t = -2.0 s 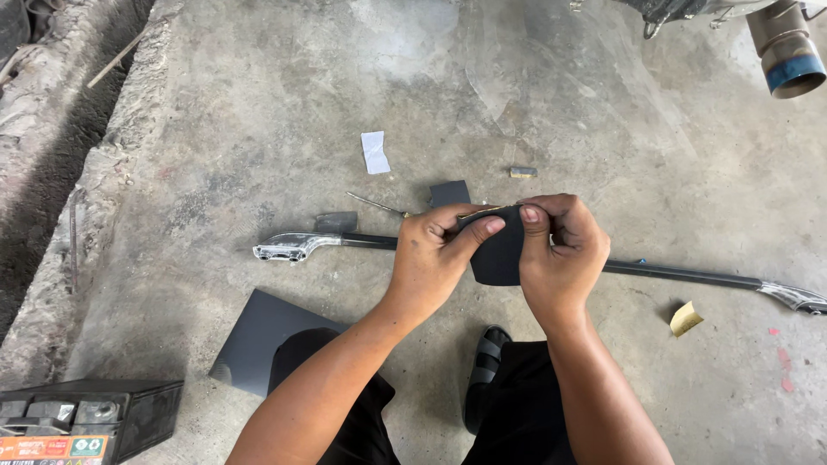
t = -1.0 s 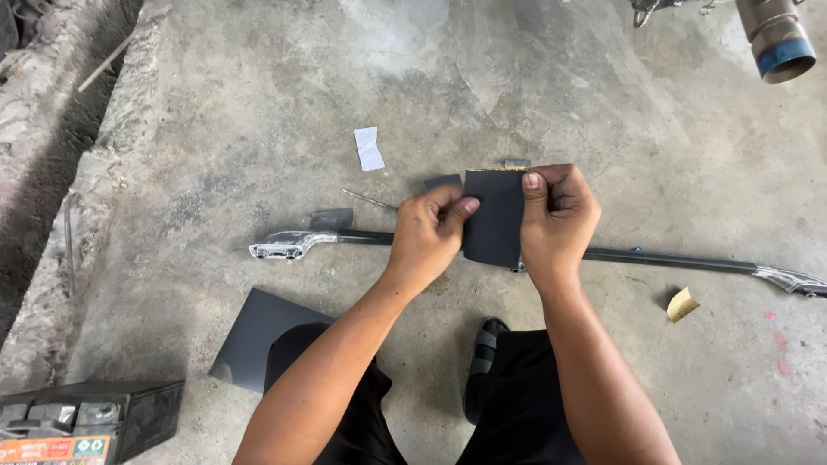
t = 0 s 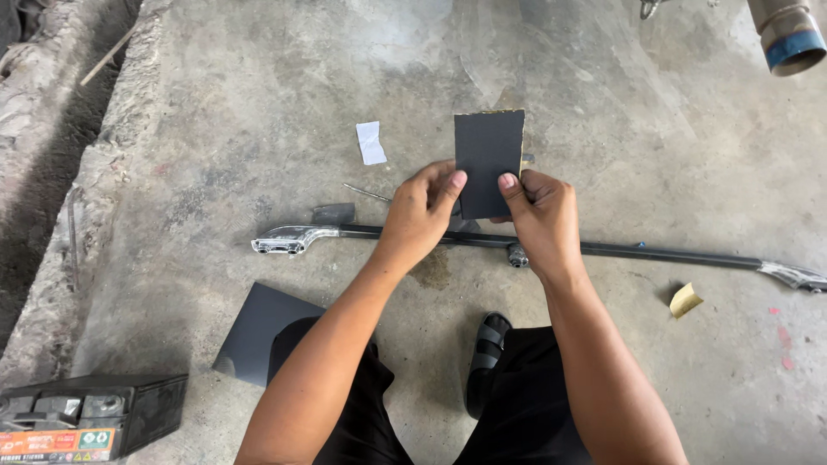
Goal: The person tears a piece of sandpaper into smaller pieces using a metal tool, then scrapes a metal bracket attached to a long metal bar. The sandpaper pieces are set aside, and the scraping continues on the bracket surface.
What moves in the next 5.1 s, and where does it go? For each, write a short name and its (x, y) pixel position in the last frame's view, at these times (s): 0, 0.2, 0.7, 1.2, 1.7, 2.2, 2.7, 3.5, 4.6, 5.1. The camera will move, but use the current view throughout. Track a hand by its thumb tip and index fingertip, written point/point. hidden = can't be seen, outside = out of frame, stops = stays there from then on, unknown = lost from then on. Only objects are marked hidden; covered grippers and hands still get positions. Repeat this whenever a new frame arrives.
small dark gray sandpaper piece: (488, 164) (485, 165) (480, 158) (480, 157) (491, 148) (338, 181) (328, 274) stops
long black bar with metal bracket: (517, 243) (517, 243) (517, 243) (517, 243) (517, 243) (517, 243) (517, 243) (527, 242) (496, 315) (462, 380)
thin metal scraping tool with worn handle: (385, 199) (385, 199) (385, 199) (385, 199) (385, 199) (385, 199) (390, 192) (597, 254) (751, 353) (699, 402)
left hand: (474, 160)/(468, 164) (476, 169)/(457, 200) (472, 162)/(447, 200) (470, 170)/(455, 189) (468, 167)/(461, 188) (343, 163)/(328, 174) (344, 246)/(322, 238) (459, 236)/(449, 217) (161, 328)/(173, 320) (168, 391)/(220, 340)
right hand: (500, 171)/(494, 197) (500, 172)/(490, 194) (499, 176)/(487, 186) (498, 172)/(489, 183) (499, 152)/(490, 170) (351, 135)/(349, 156) (392, 185)/(392, 168) (594, 216)/(583, 240) (756, 327)/(724, 322) (674, 375)/(667, 378)

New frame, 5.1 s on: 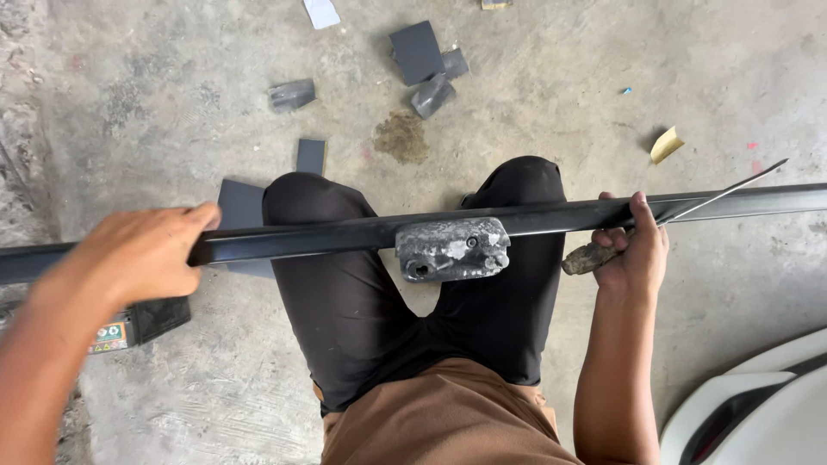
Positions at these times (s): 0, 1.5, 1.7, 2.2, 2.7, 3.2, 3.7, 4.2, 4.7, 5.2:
long black bar with metal bracket: (450, 229) (456, 239) (451, 244) (452, 248) (455, 244) stops
thin metal scraping tool with worn handle: (665, 221) (670, 215) (665, 225) (674, 207) (612, 331) (609, 337) (611, 326) (603, 330) (594, 321) (602, 311)
left hand: (182, 260)/(216, 216) (400, 236)/(478, 217) (386, 255)/(477, 224) (505, 227)/(465, 246) (503, 222)/(468, 246) stops
right hand: (645, 197)/(638, 202) (663, 200)/(634, 203) (665, 212)/(631, 207) (656, 207)/(633, 218) (628, 333)/(626, 326) (616, 336)/(621, 343) (619, 323)/(624, 330) (598, 322)/(613, 340) (604, 319)/(614, 336) (615, 312)/(620, 317)

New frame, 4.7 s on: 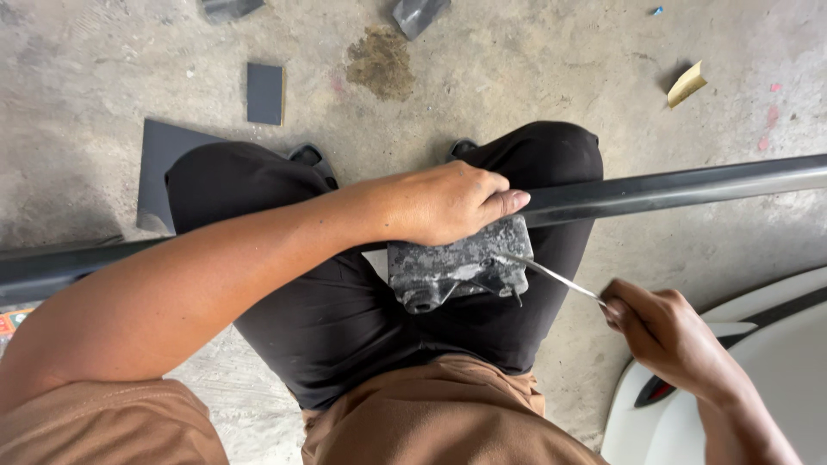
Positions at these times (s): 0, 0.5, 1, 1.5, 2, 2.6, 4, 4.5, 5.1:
long black bar with metal bracket: (457, 217) (456, 218) (454, 220) (453, 221) (453, 218) (451, 219) (438, 233) stops
thin metal scraping tool with worn handle: (601, 301) (613, 293) (630, 289) (659, 284) (650, 282) (665, 276) (589, 350) (580, 351) (588, 332)
left hand: (525, 199)/(481, 224) (528, 200)/(479, 228) (525, 202)/(476, 227) (527, 204)/(479, 227) (524, 201)/(475, 223) (520, 205)/(473, 231) (503, 218)/(457, 246) (502, 214)/(454, 238) (504, 210)/(467, 233)
right hand: (616, 304)/(624, 323) (631, 300)/(635, 304) (661, 294)/(657, 298) (687, 285)/(703, 303) (663, 283)/(674, 295) (675, 284)/(681, 270) (595, 358)/(599, 351) (590, 364)/(592, 356) (605, 341)/(606, 335)

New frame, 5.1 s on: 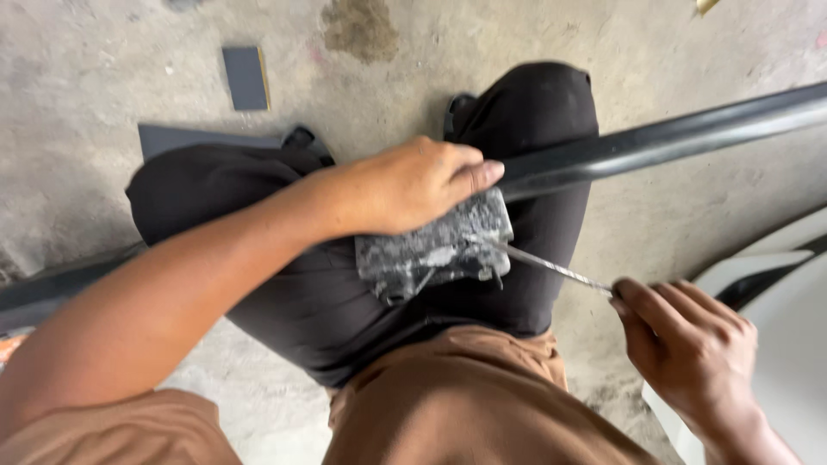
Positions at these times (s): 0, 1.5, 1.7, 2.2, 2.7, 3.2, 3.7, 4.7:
long black bar with metal bracket: (428, 199) (437, 189) (440, 187) (439, 186) (434, 176) (437, 174) (480, 169) (486, 187)
thin metal scraping tool with worn handle: (605, 288) (722, 233) (730, 228) (753, 138) (766, 120) (779, 76) (776, 92) (651, 224)
left hand: (494, 172)/(462, 200) (514, 157)/(453, 203) (511, 151)/(458, 198) (508, 151)/(492, 193) (506, 157)/(487, 165) (390, 255)/(470, 142) (437, 212)/(450, 163) (450, 217)/(497, 155)
right hand: (623, 297)/(624, 290) (696, 265)/(687, 268) (703, 241)/(688, 252) (715, 110)/(718, 102) (704, 95)/(698, 110) (698, 85)/(686, 101) (730, 70)/(707, 80) (730, 237)/(673, 210)

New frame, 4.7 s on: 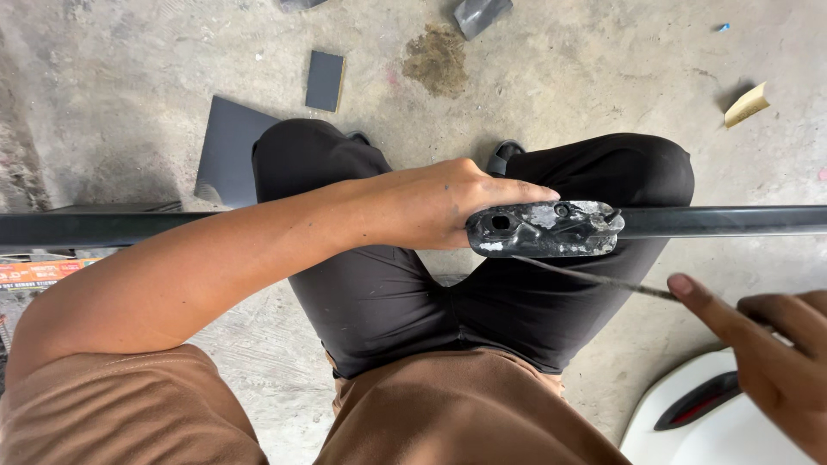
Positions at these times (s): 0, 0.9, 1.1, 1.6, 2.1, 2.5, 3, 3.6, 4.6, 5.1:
thin metal scraping tool with worn handle: (669, 296) (679, 279) (675, 274) (667, 269) (679, 274) (667, 263) (636, 262) (653, 274) (645, 267) (652, 278)
left hand: (504, 244)/(561, 201) (507, 241)/(557, 196) (501, 242)/(553, 196) (505, 240)/(557, 195) (505, 240)/(559, 194) (503, 243)/(559, 195) (505, 243)/(558, 198) (499, 243)/(554, 197) (503, 246)/(556, 198) (493, 253)/(542, 206)
right hand: (738, 323)/(692, 286) (774, 305)/(683, 261) (764, 298)/(679, 259) (738, 295)/(666, 250) (751, 298)/(669, 250) (736, 299)/(678, 251) (716, 291)/(654, 250) (713, 294)/(652, 251) (712, 295)/(664, 253) (708, 311)/(656, 262)

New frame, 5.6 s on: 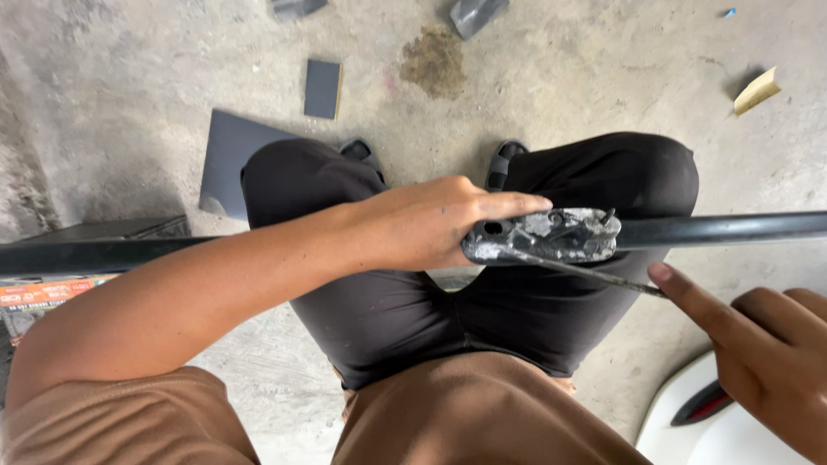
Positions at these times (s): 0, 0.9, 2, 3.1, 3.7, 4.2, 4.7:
long black bar with metal bracket: (541, 236) (534, 248) (536, 246) (538, 244) (551, 239) (556, 233) (561, 233)
thin metal scraping tool with worn handle: (658, 292) (647, 286) (624, 302) (635, 296) (641, 313) (653, 308) (649, 307)
left hand: (501, 258)/(556, 209) (470, 259)/(554, 229) (471, 249)/(550, 229) (485, 253)/(548, 223) (506, 254)/(566, 212) (509, 253)/(559, 210) (515, 254)/(561, 210)
right hand: (717, 317)/(649, 270) (741, 308)/(651, 267) (707, 326)/(630, 281) (705, 317)/(629, 273) (737, 360)/(661, 315) (746, 355)/(667, 301) (738, 368)/(672, 306)

